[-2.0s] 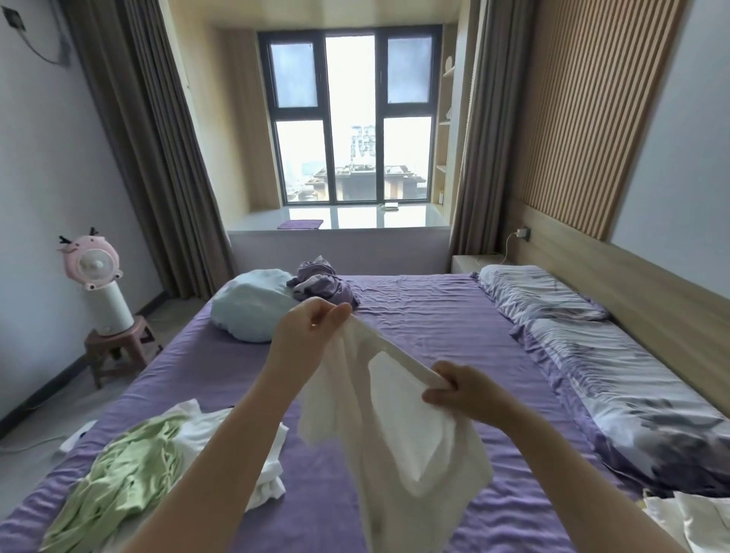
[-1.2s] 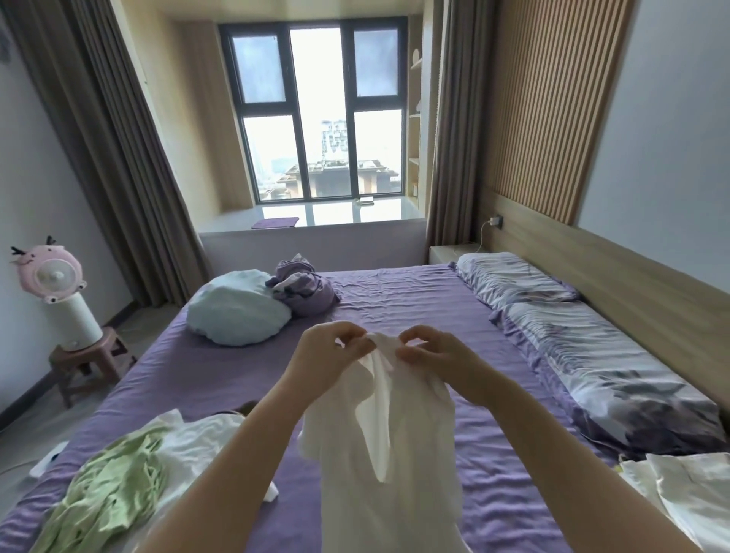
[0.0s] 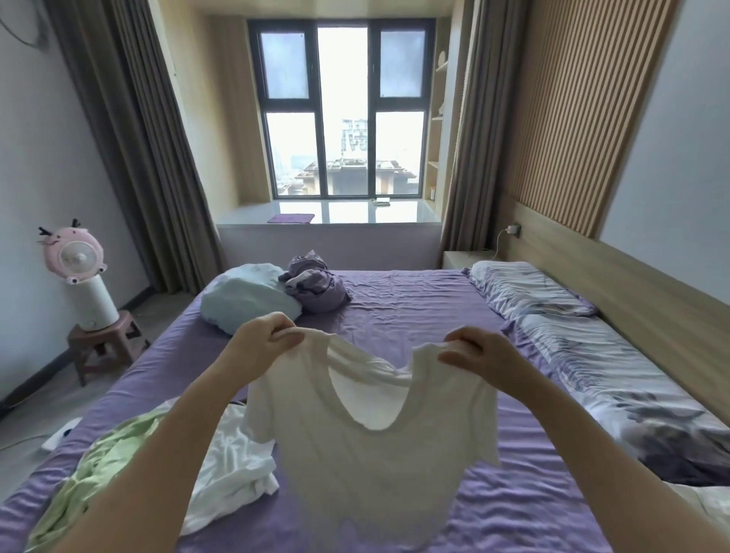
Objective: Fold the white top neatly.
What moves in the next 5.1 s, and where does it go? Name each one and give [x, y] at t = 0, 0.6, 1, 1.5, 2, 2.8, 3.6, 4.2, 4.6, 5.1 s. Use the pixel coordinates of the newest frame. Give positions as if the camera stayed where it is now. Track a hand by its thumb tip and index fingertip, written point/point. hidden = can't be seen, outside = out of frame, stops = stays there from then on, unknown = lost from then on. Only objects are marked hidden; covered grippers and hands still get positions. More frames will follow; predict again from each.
white short-sleeved T-shirt: [374, 473] [427, 493] [468, 543] outside [394, 542] [394, 517] [419, 506] [427, 515] [415, 523] [399, 517]
left hand: [302, 336]/[295, 339] [329, 365]/[332, 365] [349, 396]/[349, 397] [336, 435]/[335, 444] [340, 458]/[336, 461] [371, 438]/[365, 426] [432, 422]/[429, 422] [462, 461]/[457, 440] [438, 468]/[436, 456] [342, 456]/[333, 434]
right hand: [440, 354]/[444, 347] [501, 356]/[494, 359] [515, 392]/[515, 402] [464, 431]/[476, 440] [437, 452]/[440, 459] [424, 450]/[425, 433] [475, 450]/[483, 447] [464, 464]/[468, 458] [448, 473]/[449, 466] [374, 466]/[373, 448]

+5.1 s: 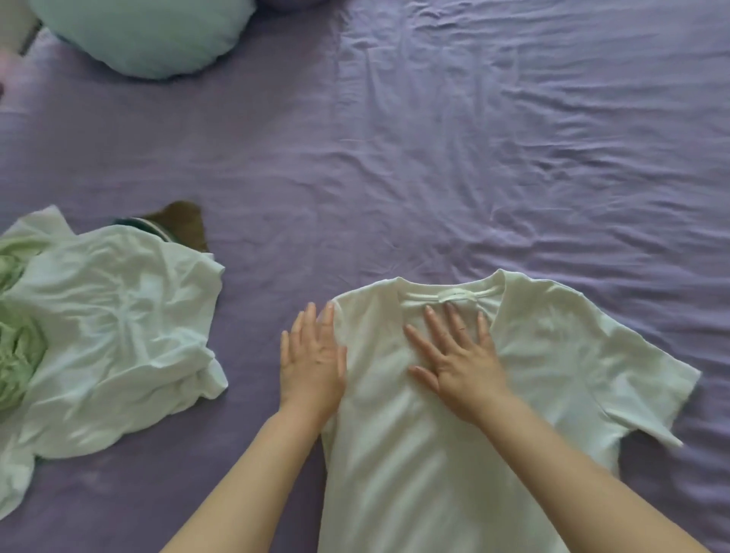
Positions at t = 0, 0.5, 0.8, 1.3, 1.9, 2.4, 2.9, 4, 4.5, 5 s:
white short-sleeved T-shirt: [456, 479] [439, 481] [441, 464] [464, 479] [466, 521] [471, 543] outside outside outside outside
left hand: [341, 341]/[323, 297] [315, 353]/[305, 353] [281, 314]/[265, 322] [342, 426]/[346, 388] outside outside outside outside outside outside
right hand: [407, 362]/[405, 320] [381, 282]/[380, 279] [375, 266]/[373, 267] [375, 464]/[388, 428] outside/[477, 539] outside outside outside outside outside

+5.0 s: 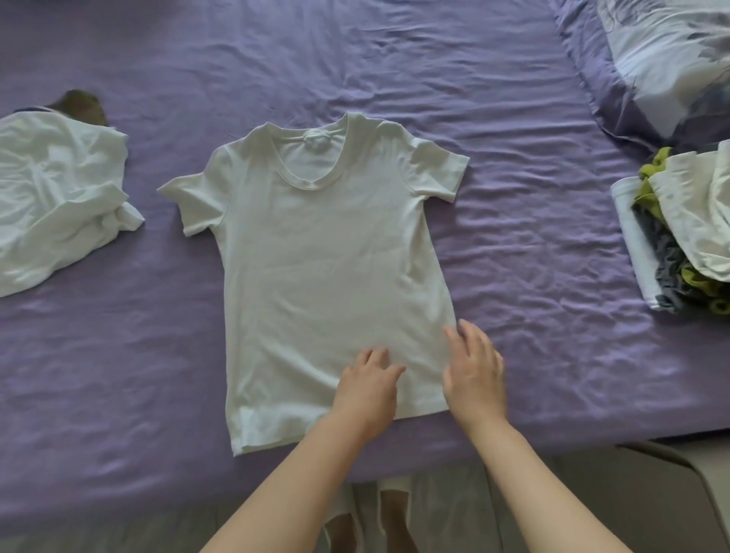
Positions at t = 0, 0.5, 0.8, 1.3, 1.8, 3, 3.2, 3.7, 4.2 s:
white short-sleeved T-shirt: [325, 285] [331, 277] [328, 274] [336, 257] [336, 231] [323, 213] [326, 208] [338, 245] [328, 234]
left hand: [391, 380]/[402, 357] [389, 341]/[392, 320] [372, 277]/[378, 256] [375, 188]/[373, 163] [372, 120]/[369, 121] [418, 164]/[404, 138] [383, 142]/[369, 124] [328, 204]/[322, 177] [196, 190]/[185, 191]
right hand: [452, 362]/[448, 326] [428, 316]/[419, 294] [418, 280]/[421, 257] [405, 214]/[418, 191] [455, 168]/[447, 154] [442, 168]/[451, 159] [418, 146]/[427, 120] [358, 178]/[373, 156] [228, 210]/[229, 173]

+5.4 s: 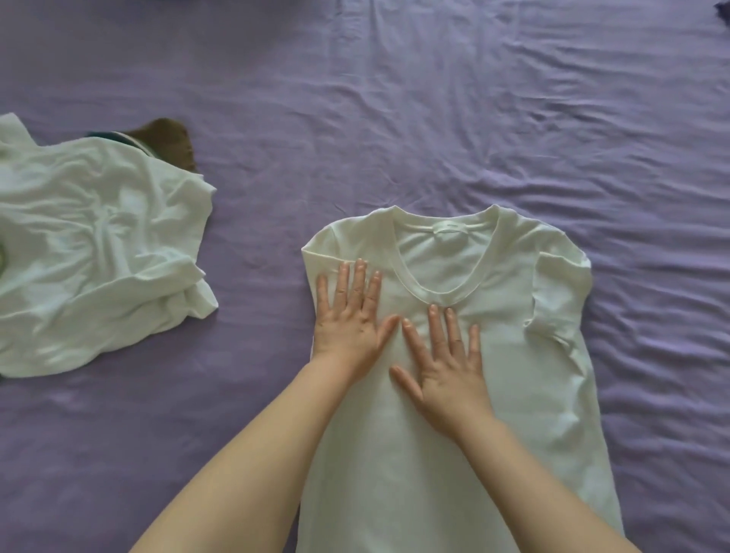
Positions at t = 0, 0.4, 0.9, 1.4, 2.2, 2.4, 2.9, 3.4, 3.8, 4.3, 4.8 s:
white short-sleeved T-shirt: [451, 410] [465, 473] [484, 518] [493, 529] [480, 381] [471, 363] [480, 354] [510, 298] [491, 271] [463, 289] [466, 261]
left hand: [392, 313]/[371, 267] [438, 521]/[434, 470] outside outside [370, 336]/[379, 335] [411, 352]/[381, 325] [362, 358]/[372, 323] [322, 222]/[332, 232] [308, 202]/[314, 205] [500, 308]/[506, 258] [508, 230]/[512, 239]
right hand: [394, 364]/[408, 313] [445, 519]/[449, 464] outside outside [548, 355]/[547, 341] [534, 372]/[552, 340] [572, 337]/[580, 323] [628, 236]/[608, 245] [613, 212]/[597, 220] [554, 294]/[582, 277] [516, 281]/[534, 231]

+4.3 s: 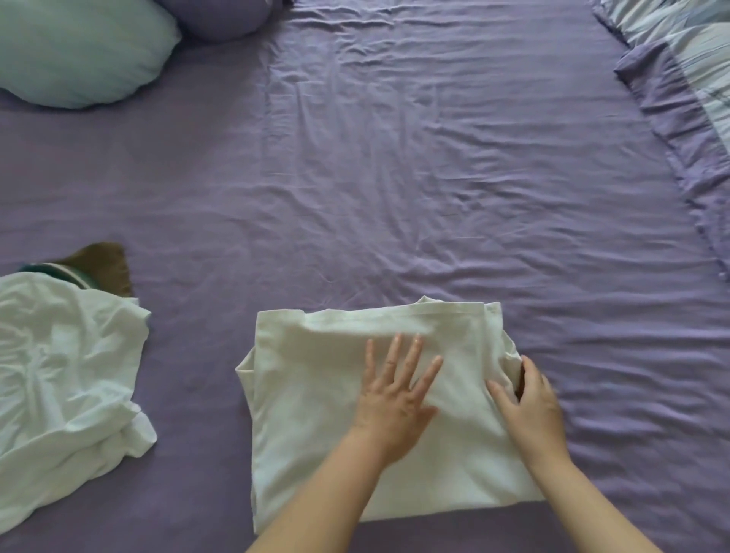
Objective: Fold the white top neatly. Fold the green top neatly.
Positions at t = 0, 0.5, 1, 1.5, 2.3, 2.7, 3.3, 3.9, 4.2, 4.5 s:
white short-sleeved T-shirt: [388, 410] [367, 415] [318, 426] [323, 424] [536, 551] outside outside outside outside outside
left hand: [437, 407]/[438, 354] [425, 346]/[433, 349] [272, 383]/[274, 357] [297, 399]/[236, 399] [449, 447]/[451, 444] outside outside outside outside unknown
right hand: [489, 382]/[516, 359] [440, 393]/[454, 336] [281, 443]/[285, 381] [364, 417]/[398, 381] [593, 492]/[595, 458] outside outside outside outside outside

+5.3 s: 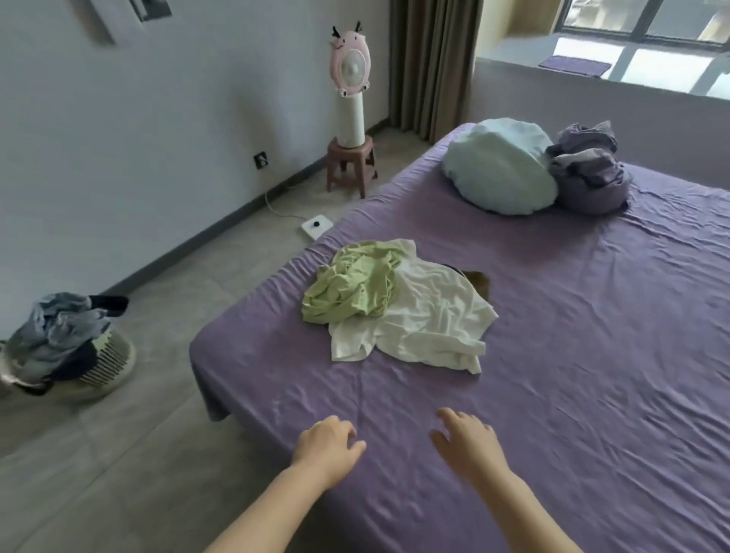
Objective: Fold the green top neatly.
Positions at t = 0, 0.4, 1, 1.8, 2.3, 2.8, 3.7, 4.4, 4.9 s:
light green top: [356, 282] [356, 282] [357, 285] [386, 272] [450, 316] [540, 368] [591, 375] outside [707, 456]
left hand: [366, 436]/[355, 431] [340, 342]/[335, 343] [342, 281]/[339, 271] [344, 206]/[343, 210] [417, 195]/[422, 201] [710, 273]/[661, 269] outside outside outside
right hand: [431, 424]/[434, 404] [401, 342]/[406, 340] [356, 286]/[368, 286] [459, 234]/[458, 234] [638, 259]/[634, 256] [727, 233]/outside outside outside outside

